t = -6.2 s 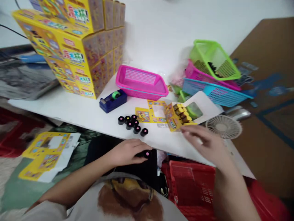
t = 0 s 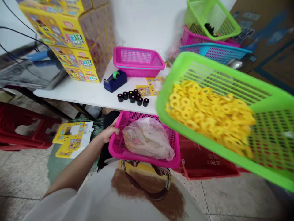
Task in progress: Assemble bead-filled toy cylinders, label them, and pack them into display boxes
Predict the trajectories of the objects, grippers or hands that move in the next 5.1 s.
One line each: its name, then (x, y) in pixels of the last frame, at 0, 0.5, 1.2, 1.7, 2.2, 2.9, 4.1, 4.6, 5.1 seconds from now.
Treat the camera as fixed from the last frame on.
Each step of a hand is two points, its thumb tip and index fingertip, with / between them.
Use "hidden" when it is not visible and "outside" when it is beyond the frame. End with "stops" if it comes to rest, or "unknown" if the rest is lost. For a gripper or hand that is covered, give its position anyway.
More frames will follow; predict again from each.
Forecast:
pink plastic basket: (145, 140) (133, 134) (136, 131) (132, 131) (135, 132) (136, 129) stops
plastic bag of colorful beads: (147, 139) (136, 133) (136, 127) (134, 131) (135, 132) (152, 126) (135, 130) (128, 130) (128, 130)
black cylinder with pink tip: (120, 98) (120, 98) (120, 98) (120, 98) (120, 98) (120, 98) (120, 98) (121, 103) (125, 135)
left hand: (118, 135)/(125, 116) (106, 136)/(107, 119) (110, 127)/(112, 116) (105, 132)/(105, 117) (111, 127)/(108, 114) (142, 133)/(145, 129) (123, 115)/(120, 118) (126, 108)/(123, 97) (124, 137)/(128, 132)

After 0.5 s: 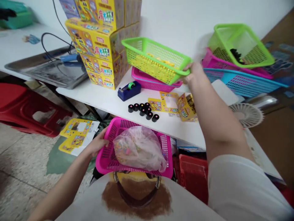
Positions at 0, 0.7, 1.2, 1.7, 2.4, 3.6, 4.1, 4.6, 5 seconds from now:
pink plastic basket: (136, 149) (139, 145) (135, 144) (138, 145) (140, 144) stops
plastic bag of colorful beads: (139, 149) (141, 143) (137, 144) (137, 145) (157, 147) (139, 146) (132, 144) stops
black cylinder with pink tip: (131, 109) (131, 109) (131, 109) (131, 109) (131, 109) (131, 109) (131, 116) (127, 147) (122, 145)
left hand: (108, 145)/(114, 125) (114, 135)/(119, 124) (109, 139)/(112, 123) (115, 135)/(115, 120) (145, 149)/(149, 145) (129, 128)/(126, 129) (134, 123)/(134, 111) (126, 148)/(131, 143) (121, 147)/(124, 143)

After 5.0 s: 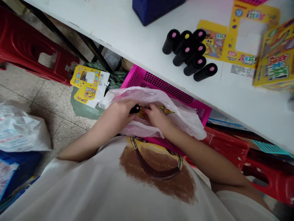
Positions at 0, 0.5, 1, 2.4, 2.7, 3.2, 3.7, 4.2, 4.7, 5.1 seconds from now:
black cylinder with pink tip: (135, 109) (132, 105) (136, 115) (147, 42) (151, 34) stops
black cylinder with pink tip: (171, 42) (171, 42) (171, 42) (171, 42) (171, 42) (173, 41) (171, 53) (147, 110) (147, 105) (135, 31)
small pink scoop: hidden hidden (151, 113) hidden hidden hidden hidden (154, 108) (157, 105) hidden
left hand: (134, 113)/(138, 107) (135, 108)/(136, 104) (136, 118)/(140, 114) (146, 58)/(151, 43) (157, 57)/(164, 23) (168, 55)/(174, 35) (167, 70)/(172, 51) (147, 115)/(152, 110) (147, 110)/(153, 102) (143, 45)/(137, 30)
right hand: (143, 114)/(140, 113) (133, 114)/(127, 114) (149, 115)/(145, 110) (152, 112)/(151, 110) (143, 112)/(140, 113) unknown

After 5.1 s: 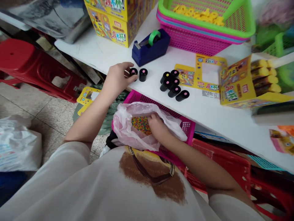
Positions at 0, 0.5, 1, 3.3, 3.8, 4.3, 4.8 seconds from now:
black cylinder with pink tip: (133, 73) (137, 68) stops
black cylinder with yellow tip: (165, 77) (163, 77) (160, 77) (130, 72) stops
black cylinder with pink tip: (165, 85) (165, 85) (165, 85) (162, 86) (144, 111) (138, 116) (139, 122)
left hand: (139, 78)/(135, 69) (164, 80)/(173, 75) (157, 87)/(164, 76) (161, 93)/(166, 85) (145, 118)/(150, 109) (138, 122)/(144, 108) (138, 126)/(143, 120)
right hand: (153, 122)/(148, 121) (138, 124)/(134, 122) unknown

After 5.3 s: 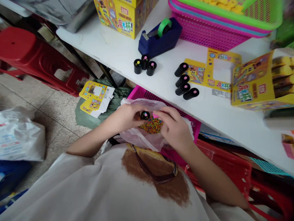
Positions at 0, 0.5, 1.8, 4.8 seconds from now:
black cylinder with pink tip: (145, 115) (151, 74) stops
black cylinder with pink tip: (181, 69) (181, 69) (147, 111) (159, 70)
black cylinder with pink tip: (182, 80) (182, 80) (182, 80) (146, 114)
left hand: (144, 119)/(149, 112) (150, 81)/(153, 67) (150, 115)/(155, 109) (145, 119)/(152, 114)
right hand: (164, 120)/(150, 115) (157, 122)/(152, 121) (138, 122)/(136, 122) (135, 123)/(133, 122)

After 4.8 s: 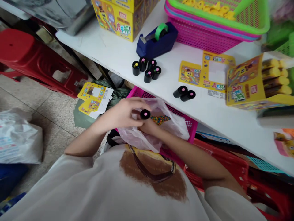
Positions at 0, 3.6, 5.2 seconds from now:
black cylinder with pink tip: (145, 114) (165, 79) (165, 79)
black cylinder with pink tip: (180, 91) (148, 111) hidden
left hand: (143, 119)/(150, 114) (148, 117)/(155, 108) (172, 92)/(184, 80)
right hand: (134, 123)/(132, 123) (136, 126)/(132, 124) (150, 128)/(147, 129)

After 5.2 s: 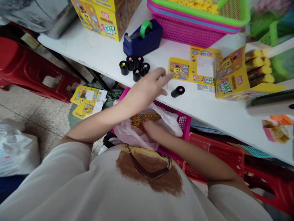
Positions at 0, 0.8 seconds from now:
black cylinder with pink tip: (178, 91) (157, 124)
left hand: (161, 89)/(172, 77) (157, 128)/(161, 122)
right hand: (145, 127)/(142, 128) (132, 121)/(130, 120)

